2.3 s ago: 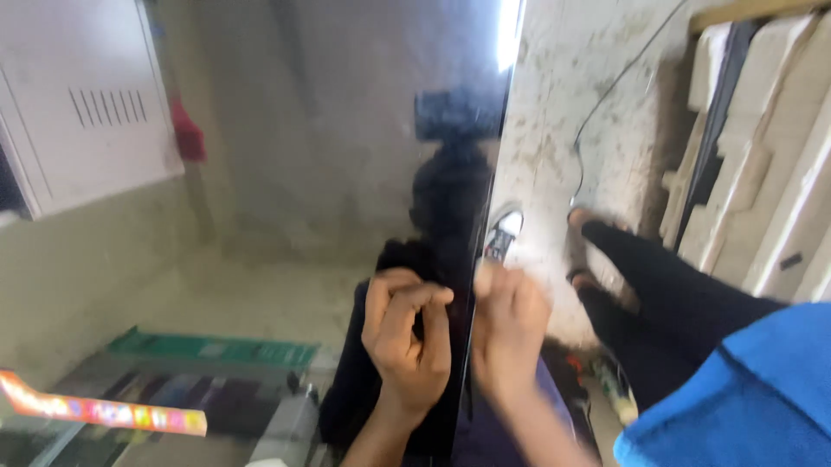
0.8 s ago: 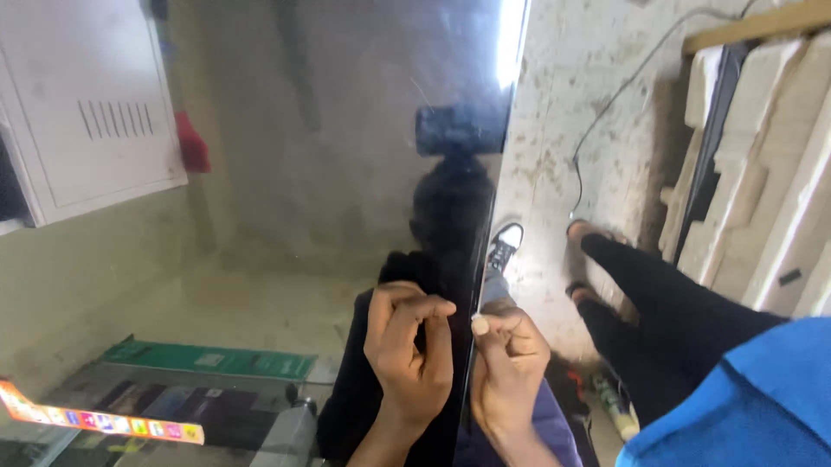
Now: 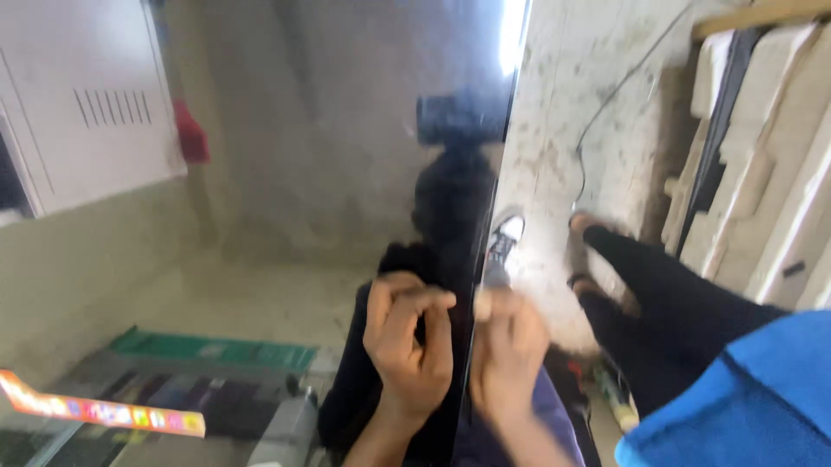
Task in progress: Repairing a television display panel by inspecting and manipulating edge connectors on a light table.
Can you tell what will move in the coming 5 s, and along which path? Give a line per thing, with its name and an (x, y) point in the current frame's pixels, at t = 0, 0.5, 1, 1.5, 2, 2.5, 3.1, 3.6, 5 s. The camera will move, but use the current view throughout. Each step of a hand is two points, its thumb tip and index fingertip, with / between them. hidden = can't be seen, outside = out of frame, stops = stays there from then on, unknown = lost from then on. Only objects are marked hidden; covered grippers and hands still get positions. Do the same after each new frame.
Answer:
small white cotton wad: (480, 296) (491, 243) (488, 260) (479, 300) (479, 295) (489, 259) (485, 276) (496, 246) (491, 257)
right hand: (496, 301)/(496, 284) (496, 257)/(496, 275) (494, 268)/(491, 286) (487, 292)/(487, 309) (496, 281)/(494, 311) (488, 267)/(492, 282) (492, 276)/(499, 292) (502, 266)/(514, 271) (496, 273)/(497, 289)

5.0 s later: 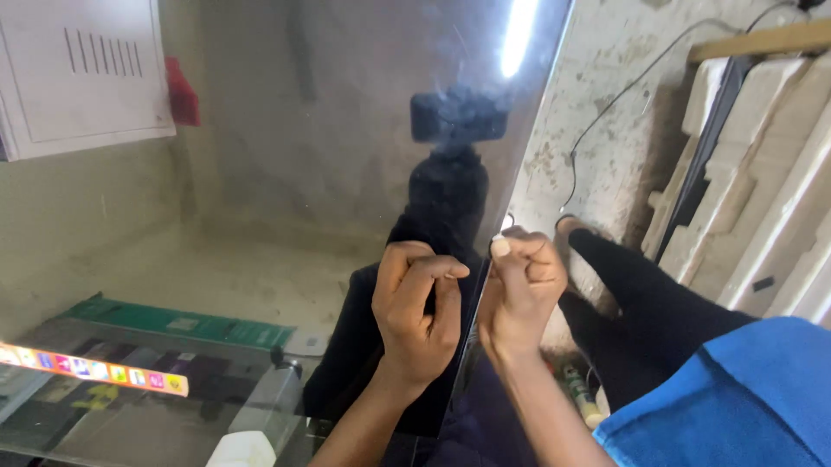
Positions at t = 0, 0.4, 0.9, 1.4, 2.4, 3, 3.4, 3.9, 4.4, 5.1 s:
small white cotton wad: (499, 240) (482, 288) (492, 251) (497, 221) (499, 249) (497, 253) (493, 255) (492, 257) (493, 253) (486, 268)
right hand: (503, 256)/(502, 273) (501, 275)/(491, 298) (495, 251)/(496, 264) (517, 237)/(504, 267) (498, 252)/(507, 249) (501, 261)/(501, 246) (492, 262)/(498, 252) (493, 264)/(495, 255) (491, 258)/(493, 263) (500, 258)/(503, 286)

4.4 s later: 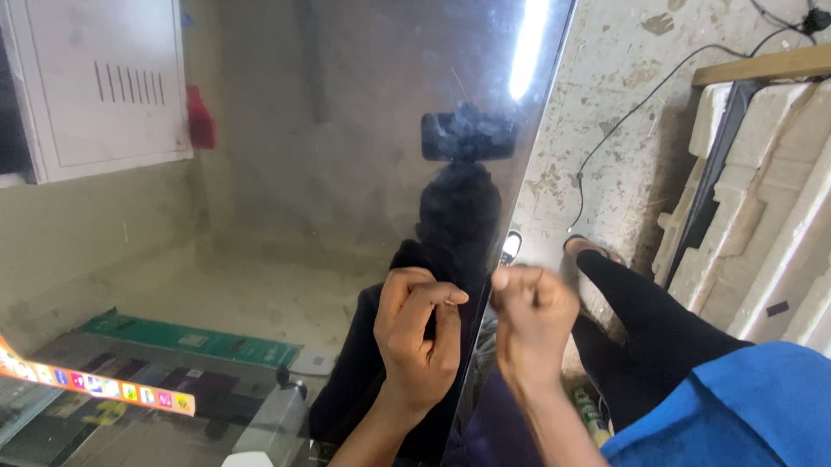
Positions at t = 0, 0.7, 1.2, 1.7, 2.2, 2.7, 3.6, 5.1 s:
small white cotton wad: (499, 272) (491, 288) (503, 251) (505, 244) (499, 276) (490, 301) (502, 269) (501, 274)
right hand: (496, 278)/(498, 283) (505, 277)/(507, 306) (500, 262)/(502, 281) (520, 254)/(526, 294) (500, 279)/(502, 286) (495, 293)/(496, 303) (502, 277)/(504, 293) (508, 269)/(503, 286)

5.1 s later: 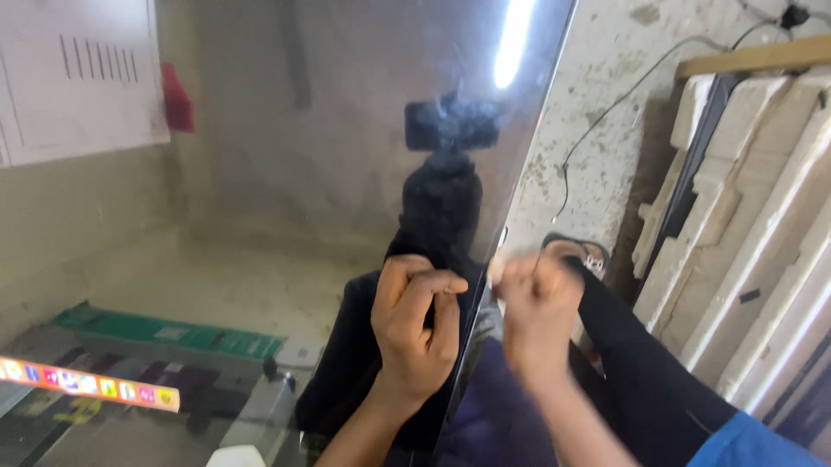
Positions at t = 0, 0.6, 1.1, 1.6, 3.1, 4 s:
small white cotton wad: (496, 263) (487, 285) (500, 247) (502, 245) (495, 262) (485, 283)
right hand: (503, 258)/(499, 275) (499, 272)/(506, 300) (498, 257)/(506, 277) (502, 248)/(512, 273) (494, 268)/(499, 263) (488, 276)/(506, 299)

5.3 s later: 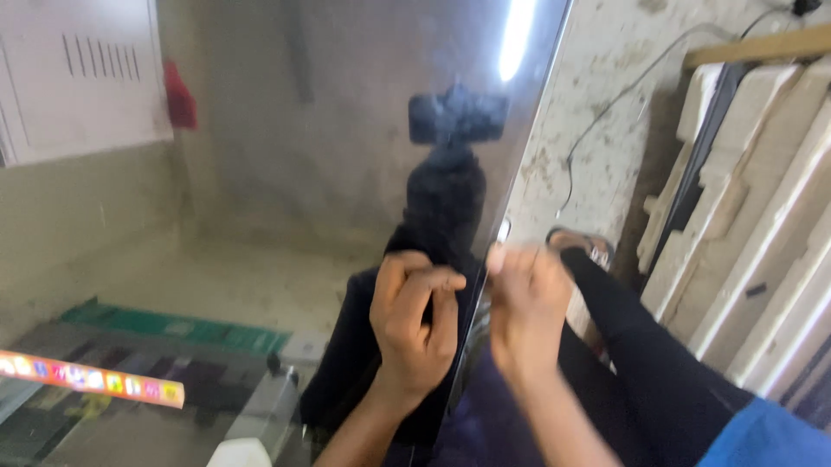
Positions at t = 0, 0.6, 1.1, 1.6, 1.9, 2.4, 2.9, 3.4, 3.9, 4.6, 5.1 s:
small white cotton wad: (495, 250) (482, 292) (495, 246) (500, 235) (500, 230) (488, 268) (490, 262) (498, 236) (483, 281) (499, 238) (519, 216)
right hand: (493, 254)/(502, 276) (490, 279)/(517, 314) (497, 248)/(511, 280) (495, 246)/(521, 281) (501, 245)/(525, 279) (489, 266)/(502, 288) (502, 259)/(513, 289) (498, 251)/(522, 287) (486, 277)/(494, 293) (499, 246)/(510, 273) (516, 219)/(527, 237)

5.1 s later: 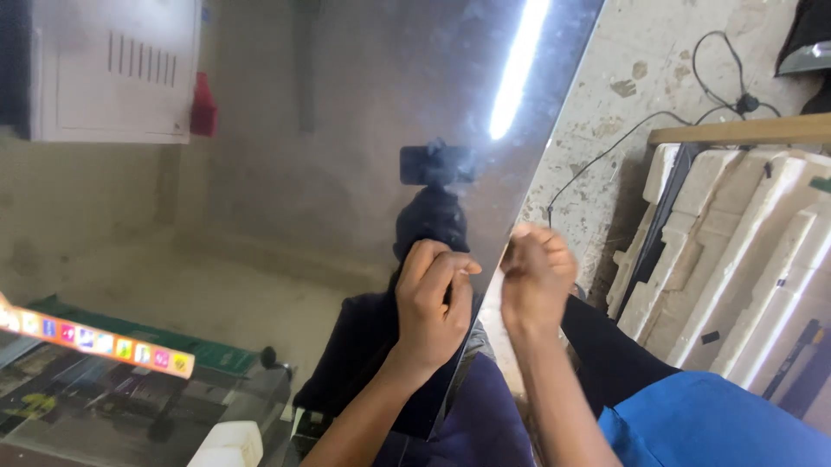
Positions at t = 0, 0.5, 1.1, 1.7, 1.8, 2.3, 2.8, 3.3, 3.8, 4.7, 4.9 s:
small white cotton wad: (519, 228) outside outside outside outside outside outside (718, 284) (748, 100) outside outside
left hand: (455, 262)/(473, 275) (478, 285)/(481, 296) (370, 257)/(364, 269) (341, 283)/(338, 290) (342, 290)/(340, 296) (333, 302)/(331, 308) (378, 319)/(381, 324) (490, 286)/(502, 300) (504, 251)/(513, 264) outside outside
right hand: (517, 231)/(525, 246) outside outside outside outside outside outside (721, 298)/(728, 320) (743, 105)/(760, 122) outside outside

